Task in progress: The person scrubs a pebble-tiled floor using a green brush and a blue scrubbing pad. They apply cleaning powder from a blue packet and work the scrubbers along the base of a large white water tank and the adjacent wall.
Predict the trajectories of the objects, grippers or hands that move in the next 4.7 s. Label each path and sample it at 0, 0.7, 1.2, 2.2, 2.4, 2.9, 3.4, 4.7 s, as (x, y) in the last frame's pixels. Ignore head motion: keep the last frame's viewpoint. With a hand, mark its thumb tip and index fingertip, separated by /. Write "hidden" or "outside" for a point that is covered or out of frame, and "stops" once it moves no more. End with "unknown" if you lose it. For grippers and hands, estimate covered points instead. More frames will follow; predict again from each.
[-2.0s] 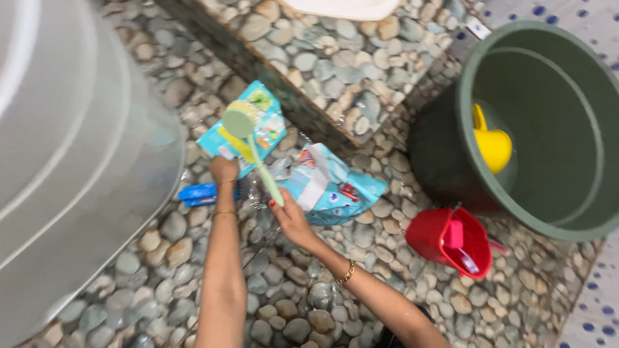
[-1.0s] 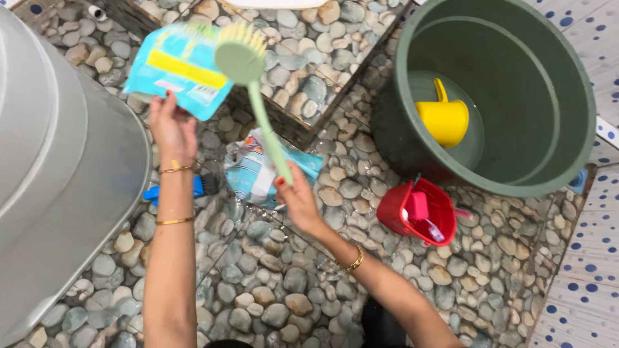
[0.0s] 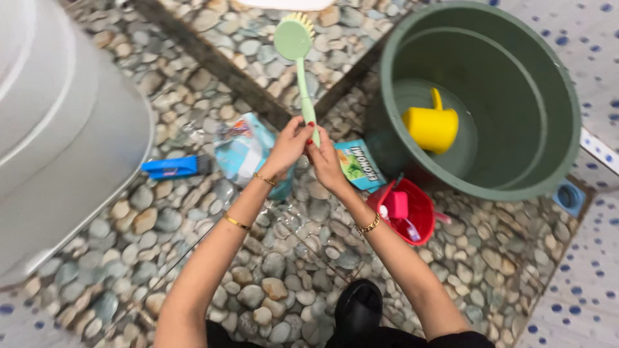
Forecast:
green long-handled brush: (301, 72) (179, 138) (171, 150) (183, 157) (182, 153) (195, 157) (196, 174) (183, 163)
large blue detergent powder bag: (247, 155) (269, 156) (271, 147) (282, 180) (285, 180) (277, 182) (276, 190) (266, 192)
left hand: (312, 125)/(315, 119) (171, 171)/(172, 168) (163, 180)/(168, 177) (174, 186)/(177, 183) (175, 182)/(178, 178) (187, 184)/(190, 184) (179, 200)/(179, 195) (172, 191)/(173, 186)
right hand: (309, 144)/(308, 128) (279, 179)/(294, 158) (278, 156)/(286, 165) (289, 173)/(293, 167) (289, 174)/(296, 173) (282, 178)/(281, 171) (288, 187)/(283, 180) (256, 186)/(246, 173)

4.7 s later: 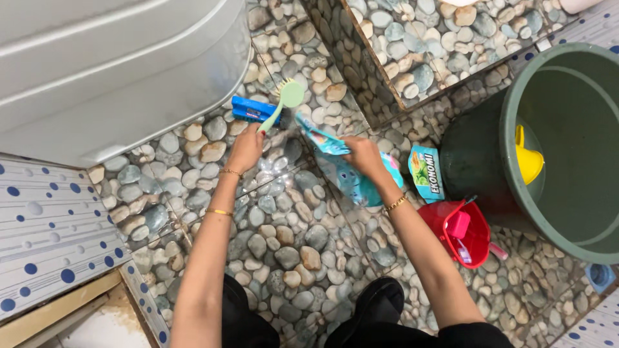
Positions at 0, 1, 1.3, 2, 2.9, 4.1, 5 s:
green long-handled brush: (280, 108) (277, 104) (289, 128) (291, 119) (289, 110) (311, 107) (323, 129)
large blue detergent powder bag: (348, 164) (370, 186) (369, 185) (372, 186) (361, 166) (449, 137) (448, 139)
left hand: (261, 132)/(261, 127) (258, 131)/(257, 124) (266, 150)/(266, 143) (269, 142)/(270, 138) (286, 146)/(286, 141) (304, 138)/(306, 133) (307, 159)/(304, 148)
right hand: (342, 155)/(339, 140) (372, 179)/(373, 170) (371, 179)/(371, 167) (373, 173)/(377, 166) (398, 187)/(402, 173) (484, 151)/(505, 138) (471, 105)/(511, 84)

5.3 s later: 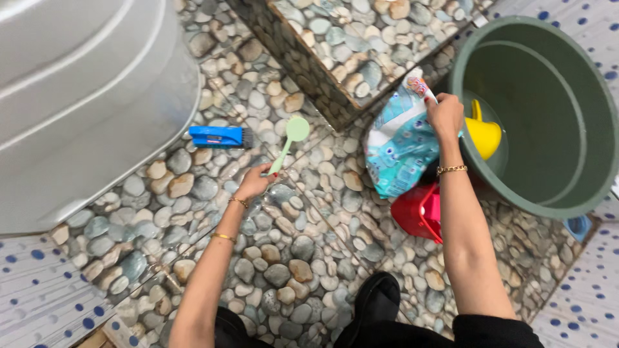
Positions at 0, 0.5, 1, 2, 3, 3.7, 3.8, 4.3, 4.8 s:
green long-handled brush: (289, 143) (269, 137) (262, 129) (289, 168) (286, 142) (282, 141) (267, 153) (297, 126) (272, 138)
large blue detergent powder bag: (404, 135) (381, 137) stops
blue hand scrub brush: (219, 137) (219, 137) (219, 137) (205, 168) (200, 182) (196, 182) (187, 182) (179, 184) (184, 182)
left hand: (275, 177)/(275, 166) (282, 171)/(279, 165) (287, 163)/(284, 161) (205, 176)/(190, 158) (218, 209)/(188, 179) (218, 200)/(184, 181) (216, 196)/(177, 181) (218, 194)/(195, 178) (208, 193)/(198, 181)
right hand: (427, 100)/(434, 106) (398, 120)/(404, 118) (288, 172)/(291, 152) (311, 181)/(312, 173) (299, 157)/(310, 160) (293, 158)/(302, 156) (290, 165)/(295, 157) (298, 146)/(308, 148) (295, 146)/(305, 145)

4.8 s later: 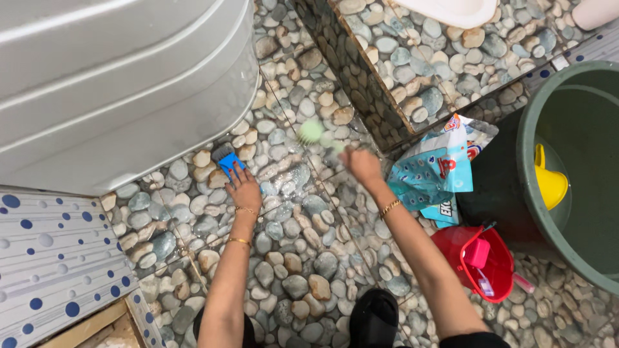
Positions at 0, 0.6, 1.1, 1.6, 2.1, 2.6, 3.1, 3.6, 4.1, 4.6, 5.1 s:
green long-handled brush: (323, 139) (323, 131) (312, 121) (314, 124) (355, 119) (358, 105) (345, 134) (360, 137) (371, 147) (329, 141) (288, 145)
blue hand scrub brush: (232, 166) (236, 162) (236, 156) (238, 157) (239, 160) (240, 158) (240, 159) (238, 160) (240, 161) (239, 161) (240, 155)
left hand: (251, 181)/(244, 168) (253, 181)/(252, 164) (253, 180)/(256, 162) (253, 180)/(257, 159) (251, 185)/(257, 159) (251, 184)/(258, 159) (249, 185)/(257, 156) (254, 189)/(245, 155) (251, 185)/(246, 153) (249, 184)/(239, 157) (249, 175)/(245, 152)
right hand: (344, 152)/(354, 152) (340, 146)/(349, 144) (340, 136)/(344, 129) (342, 140)/(346, 130) (364, 143)/(366, 130) (367, 130)/(368, 122) (355, 156)/(359, 148) (362, 165)/(366, 156) (377, 177)/(382, 163) (341, 166)/(346, 161) (319, 160)/(317, 150)

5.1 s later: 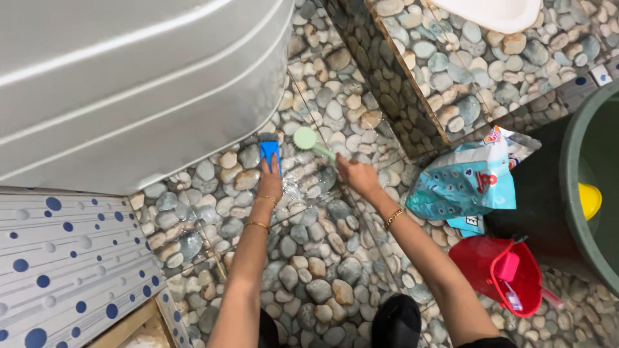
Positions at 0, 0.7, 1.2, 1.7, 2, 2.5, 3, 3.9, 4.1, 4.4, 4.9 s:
green long-handled brush: (316, 146) (312, 142) (307, 121) (299, 129) (294, 133) (247, 195) (216, 199) (182, 202) (244, 155) (258, 174) (306, 128)
blue hand scrub brush: (270, 155) (262, 156) (257, 157) (260, 160) (256, 178) (211, 238) (186, 258) (185, 256) (186, 254) (192, 249) (190, 249)
left hand: (275, 174)/(272, 151) (273, 179)/(264, 152) (273, 180)/(261, 156) (279, 183)/(260, 158) (269, 193)/(253, 173) (225, 242)/(207, 234) (209, 270)/(182, 257) (209, 264)/(184, 253) (207, 258)/(185, 251) (208, 256)/(188, 245) (218, 265)/(187, 247)
right hand: (348, 163)/(346, 153) (333, 170)/(333, 155) (322, 150)/(321, 132) (325, 150)/(322, 137) (312, 151)/(312, 139) (276, 202)/(270, 193) (245, 191)/(238, 181) (217, 205)/(207, 197) (274, 169)/(268, 156) (290, 196)/(285, 189) (320, 158)/(321, 148)

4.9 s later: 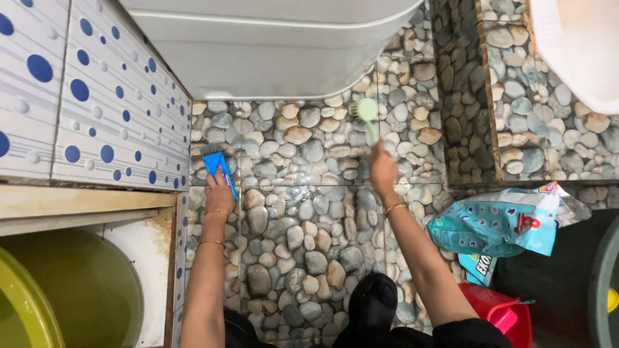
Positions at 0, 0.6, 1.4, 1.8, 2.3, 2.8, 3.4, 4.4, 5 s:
green long-handled brush: (370, 122) (387, 127) (344, 118) (318, 106) (327, 117) (321, 116) (359, 109) (261, 133) (285, 170)
blue hand scrub brush: (218, 169) (217, 171) (221, 167) (219, 171) (220, 167) (223, 169) (225, 169) (200, 144) (243, 170)
left hand: (231, 197)/(216, 166) (229, 196)/(215, 167) (231, 194)/(219, 162) (233, 199)/(217, 166) (232, 197)/(218, 165) (237, 198)/(221, 165) (238, 198)/(223, 165) (216, 174)/(183, 146) (243, 196)/(228, 162)
right hand: (368, 154)/(374, 146) (382, 157)/(386, 148) (333, 138)/(340, 139) (314, 111)/(312, 107) (316, 150)/(319, 146) (343, 142)/(343, 129) (352, 133)/(355, 134) (290, 161)/(289, 151) (320, 182)/(314, 171)

